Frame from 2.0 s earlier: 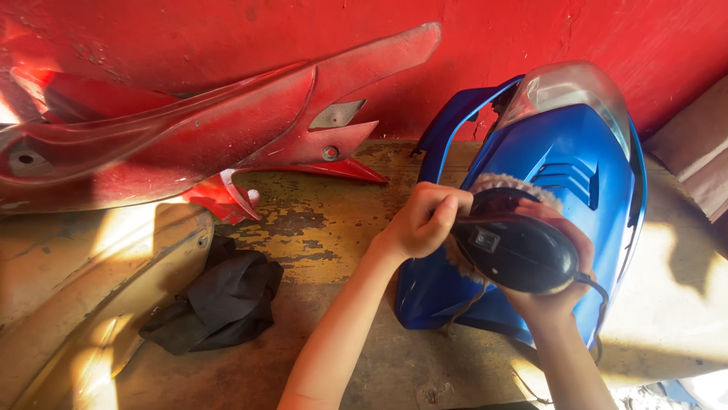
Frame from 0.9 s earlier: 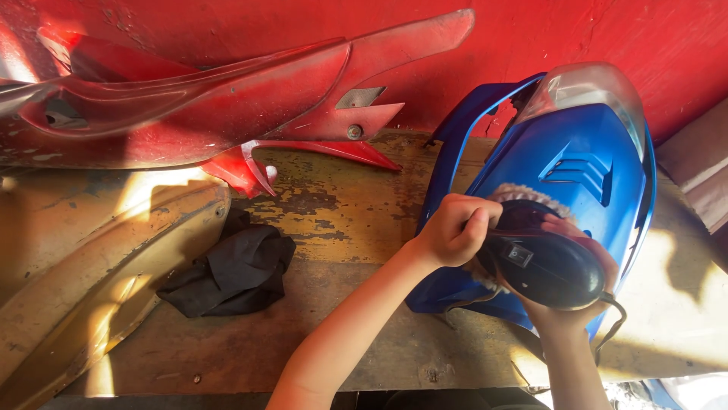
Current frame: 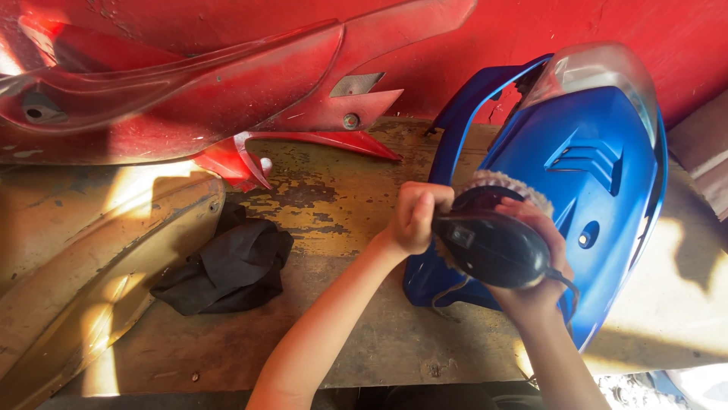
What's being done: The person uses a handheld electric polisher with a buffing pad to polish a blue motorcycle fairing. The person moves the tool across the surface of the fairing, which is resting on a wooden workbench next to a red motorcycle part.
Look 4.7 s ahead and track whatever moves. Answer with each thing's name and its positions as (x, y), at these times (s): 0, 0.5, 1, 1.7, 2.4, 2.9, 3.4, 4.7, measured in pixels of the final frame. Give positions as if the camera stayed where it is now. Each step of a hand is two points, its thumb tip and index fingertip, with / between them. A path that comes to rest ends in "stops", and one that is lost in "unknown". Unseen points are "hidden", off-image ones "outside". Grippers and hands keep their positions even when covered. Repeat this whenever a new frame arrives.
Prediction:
black electric polisher with wool buffing pad: (490, 237) (464, 222) (442, 217) (426, 238) (436, 258) (436, 283) (439, 293) (583, 321)
left hand: (435, 198)/(437, 219) (403, 183)/(411, 204) (377, 179)/(394, 203) (362, 202)/(378, 226) (371, 223)/(387, 246) (369, 249)/(383, 270) (371, 265)/(386, 286) (527, 277)/(502, 290)
right hand: (465, 259)/(527, 217) (438, 240)/(493, 199) (412, 235)/(459, 195) (412, 248)/(441, 216) (428, 261)/(455, 233) (434, 290)/(457, 257) (436, 303)/(454, 267) (553, 331)/(625, 294)

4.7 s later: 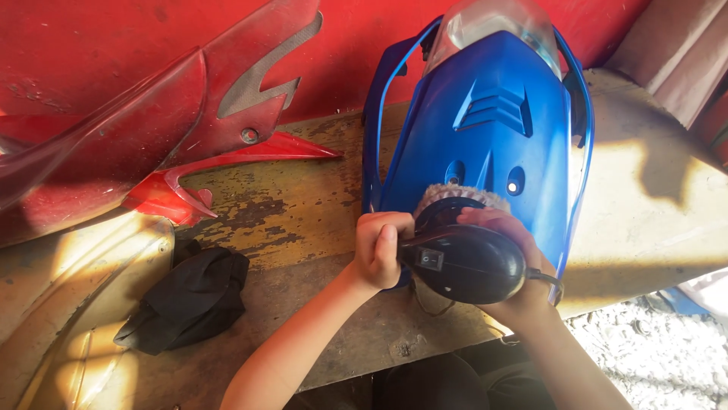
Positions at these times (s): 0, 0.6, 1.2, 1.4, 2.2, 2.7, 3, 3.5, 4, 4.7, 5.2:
black electric polisher with wool buffing pad: (461, 254) (531, 250) (615, 272) (649, 276) (684, 288) (703, 296) (716, 296) (650, 232) (590, 155) (550, 163) (527, 164)
left hand: (396, 229)/(398, 247) (474, 216)/(457, 237) (603, 234)/(591, 246) (662, 238)/(645, 243) (718, 252)/(662, 271) (723, 255)/(661, 278) outside/(689, 275) (648, 177)/(612, 200) (566, 103)/(541, 136) (530, 100)/(534, 126) (494, 116)/(482, 140)
right hand: (443, 271)/(483, 219) (495, 279)/(565, 219) (555, 283)/(592, 236) (588, 279)/(624, 248) (614, 293)/(650, 269) (642, 302)/(684, 273) (661, 296)/(715, 271) (601, 235)/(650, 206) (550, 176)/(614, 131) (510, 188)/(592, 144) (490, 189)/(570, 143)

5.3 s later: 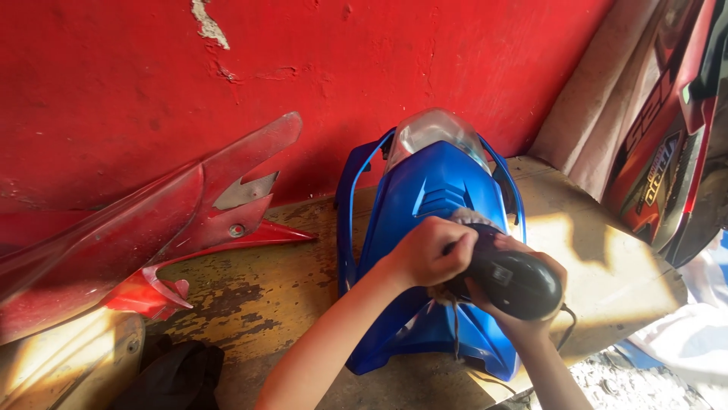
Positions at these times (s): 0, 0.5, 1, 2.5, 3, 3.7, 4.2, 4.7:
black electric polisher with wool buffing pad: (503, 274) (470, 259) (456, 250) (386, 214) (365, 207) (365, 231) (370, 247) (371, 252)
left hand: (471, 237)/(463, 249) (431, 220)/(426, 236) (418, 209)/(420, 228) (332, 180)/(343, 200) (309, 180)/(323, 199) (309, 208)/(330, 221) (311, 220)/(326, 237) (319, 225)/(338, 236)
right hand: (466, 286)/(527, 254) (441, 277)/(498, 236) (431, 265)/(488, 227) (374, 240)/(412, 184) (354, 230)/(385, 177) (352, 259)/(380, 201) (357, 271)/(391, 216) (358, 277)/(387, 221)

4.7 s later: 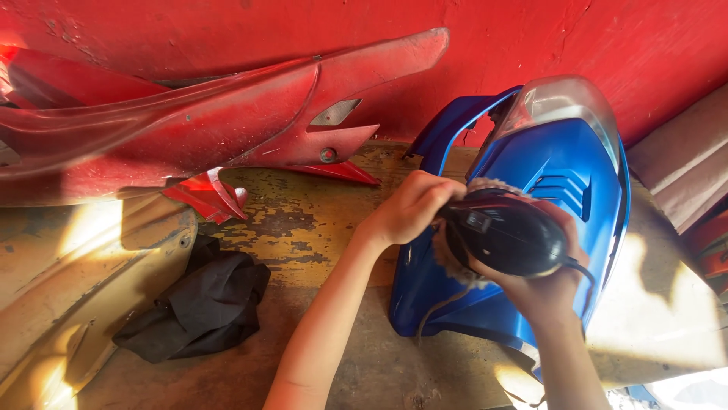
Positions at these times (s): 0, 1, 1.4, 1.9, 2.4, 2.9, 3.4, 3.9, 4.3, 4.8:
black electric polisher with wool buffing pad: (497, 232) (573, 233) (560, 193) (578, 182) (591, 158) (586, 143) (565, 125) (579, 118) (654, 139) (719, 158)
left hand: (447, 184)/(456, 202) (518, 177)/(503, 199) (508, 137)/(501, 162) (534, 125)/(520, 152) (562, 114)/(546, 115) (532, 88)/(533, 107) (500, 76)/(502, 110) (510, 68)/(518, 94) (604, 74)/(580, 106) (695, 88)/(665, 117)
right hand: (470, 254)/(531, 205) (538, 258)/(610, 203) (530, 212)/(603, 165) (548, 202)/(626, 157) (562, 178)/(636, 135) (563, 159)/(647, 114) (554, 140)/(625, 91) (572, 131)/(640, 86) (626, 155)/(711, 110) (676, 169)/outside

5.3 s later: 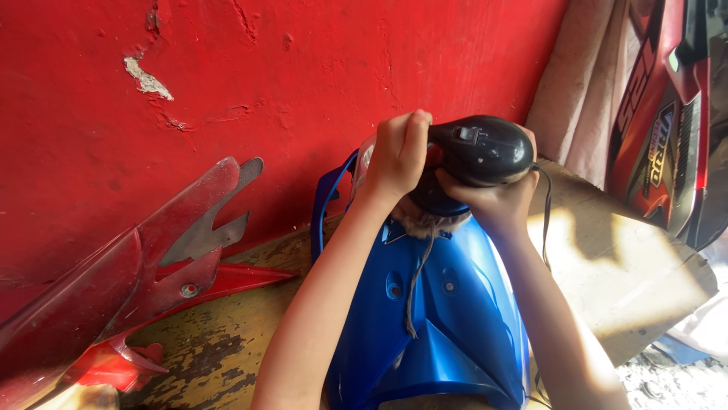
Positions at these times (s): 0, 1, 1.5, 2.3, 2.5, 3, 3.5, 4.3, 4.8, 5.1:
black electric polisher with wool buffing pad: (469, 159) (558, 188) (526, 209) (501, 258) (476, 269) (412, 279) (401, 296) (472, 321) (496, 353) (468, 355)
left hand: (421, 113)/(423, 137) (547, 129)/(532, 154) (482, 159)/(482, 177) (449, 216)/(455, 227) (421, 233)/(437, 241) (355, 248)/(386, 249) (336, 262)/(346, 275) (416, 294)/(420, 307) (447, 330)/(440, 343) (414, 328)/(409, 343)
right hand: (441, 175)/(489, 131) (525, 197)/(541, 170) (498, 229)/(556, 179) (473, 273)/(534, 226) (453, 293)/(500, 229) (397, 305)/(441, 240) (379, 315)/(424, 258) (443, 342)/(496, 286) (466, 366)/(523, 320) (443, 376)/(492, 321)

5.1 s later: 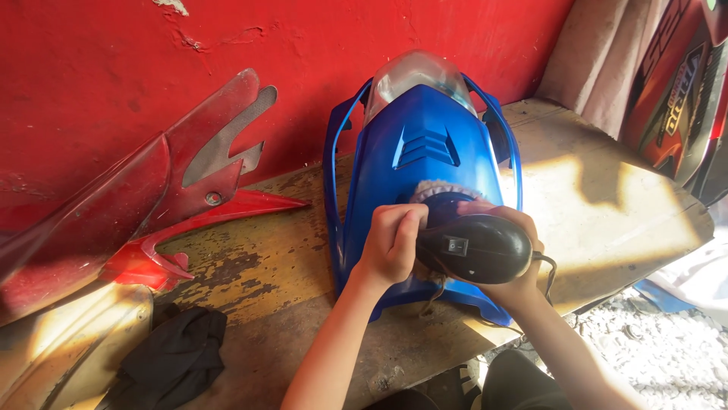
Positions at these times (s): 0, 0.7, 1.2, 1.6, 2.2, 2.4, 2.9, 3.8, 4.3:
black electric polisher with wool buffing pad: (466, 241) (451, 251) (419, 266) (376, 286) (361, 293) (357, 293) (345, 293) (376, 288) (469, 261)
left hand: (419, 214)/(414, 233) (392, 225)/(415, 235) (348, 243)/(369, 268) (303, 274)/(326, 295) (290, 285)/(314, 302) (287, 285)/(312, 301) (278, 289)/(301, 306) (306, 280)/(325, 299) (406, 238)/(419, 246)
right hand: (443, 265)/(491, 211) (441, 287)/(470, 216) (409, 300)/(430, 227) (374, 315)/(383, 249) (361, 320)/(360, 260) (353, 316)/(355, 260) (337, 325)/(339, 261) (371, 321)/(379, 252) (457, 298)/(490, 225)

